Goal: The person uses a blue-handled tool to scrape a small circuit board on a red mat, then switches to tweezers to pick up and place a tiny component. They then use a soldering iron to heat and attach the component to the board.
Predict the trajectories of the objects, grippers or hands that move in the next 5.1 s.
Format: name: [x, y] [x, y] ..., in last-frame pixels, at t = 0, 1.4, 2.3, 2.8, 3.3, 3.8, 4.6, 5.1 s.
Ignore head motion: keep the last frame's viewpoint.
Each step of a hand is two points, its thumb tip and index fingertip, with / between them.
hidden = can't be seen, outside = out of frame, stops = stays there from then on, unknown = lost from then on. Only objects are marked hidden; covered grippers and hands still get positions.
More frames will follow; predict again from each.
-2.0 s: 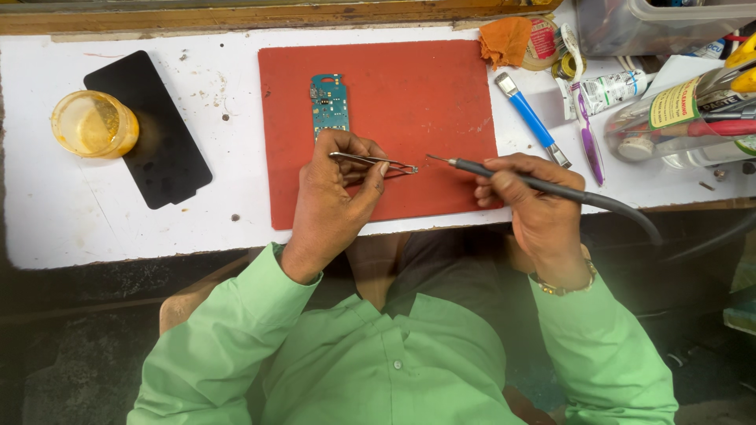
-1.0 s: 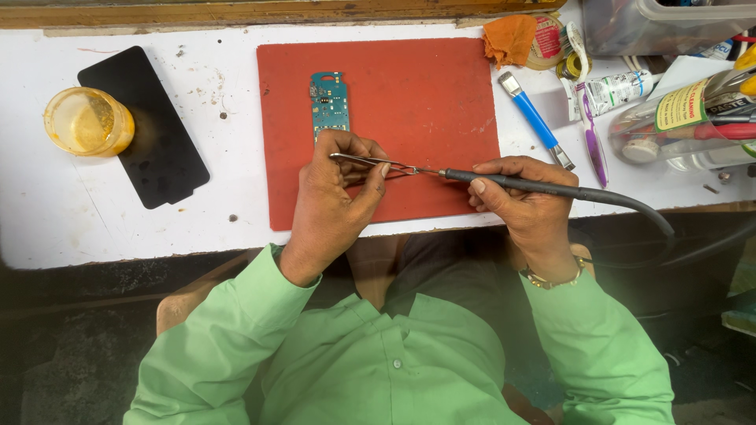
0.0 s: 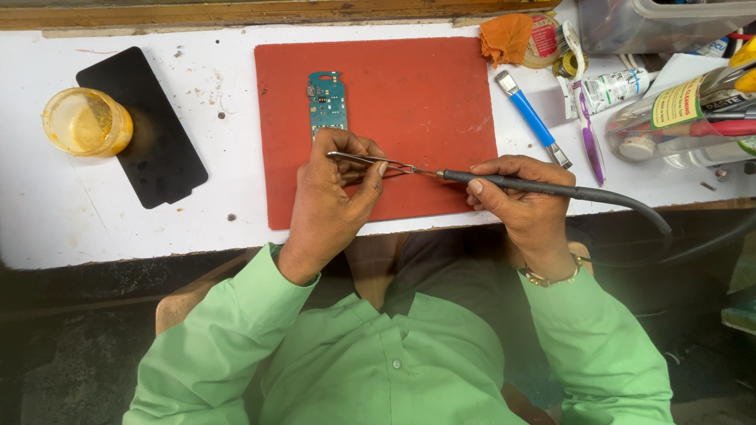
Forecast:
left hand: [381, 165]/[360, 151] [380, 164]/[359, 150] [380, 164]/[359, 149] [381, 164]/[360, 149] [381, 163]/[360, 148] [381, 163]/[360, 148] [376, 163]/[355, 148] [371, 151]/[348, 137]

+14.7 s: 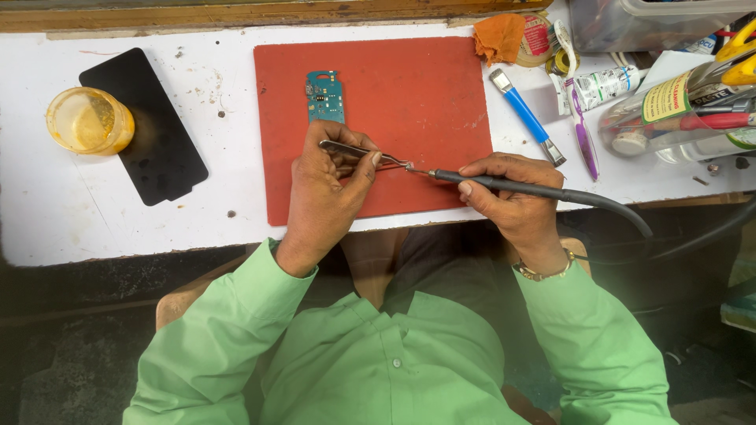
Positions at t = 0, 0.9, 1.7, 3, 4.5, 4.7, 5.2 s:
metal tweezers: [361, 153] hidden [361, 153] [362, 155] [355, 148] [354, 141] [391, 112]
right hand: [462, 183]/[465, 170] [462, 182]/[467, 169] [463, 182]/[466, 169] [463, 182]/[467, 168] [467, 175]/[470, 163] [473, 172]/[477, 160] [481, 183]/[482, 173]

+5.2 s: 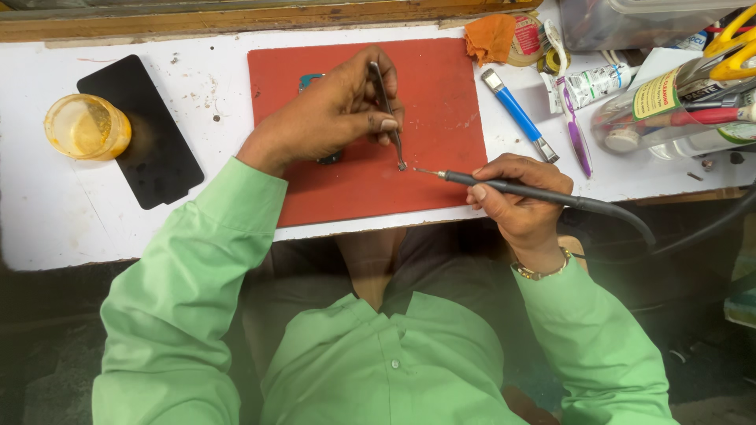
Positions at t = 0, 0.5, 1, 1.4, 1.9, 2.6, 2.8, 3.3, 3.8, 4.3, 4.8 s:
black soldering iron: [495, 185] [490, 194] [480, 206] [479, 211] [478, 211] [479, 208] [478, 208] [474, 213] [472, 212] [478, 211] [477, 208]
right hand: [478, 182]/[479, 173] [466, 194]/[470, 182] [455, 199]/[456, 188] [462, 207]/[454, 198] stops

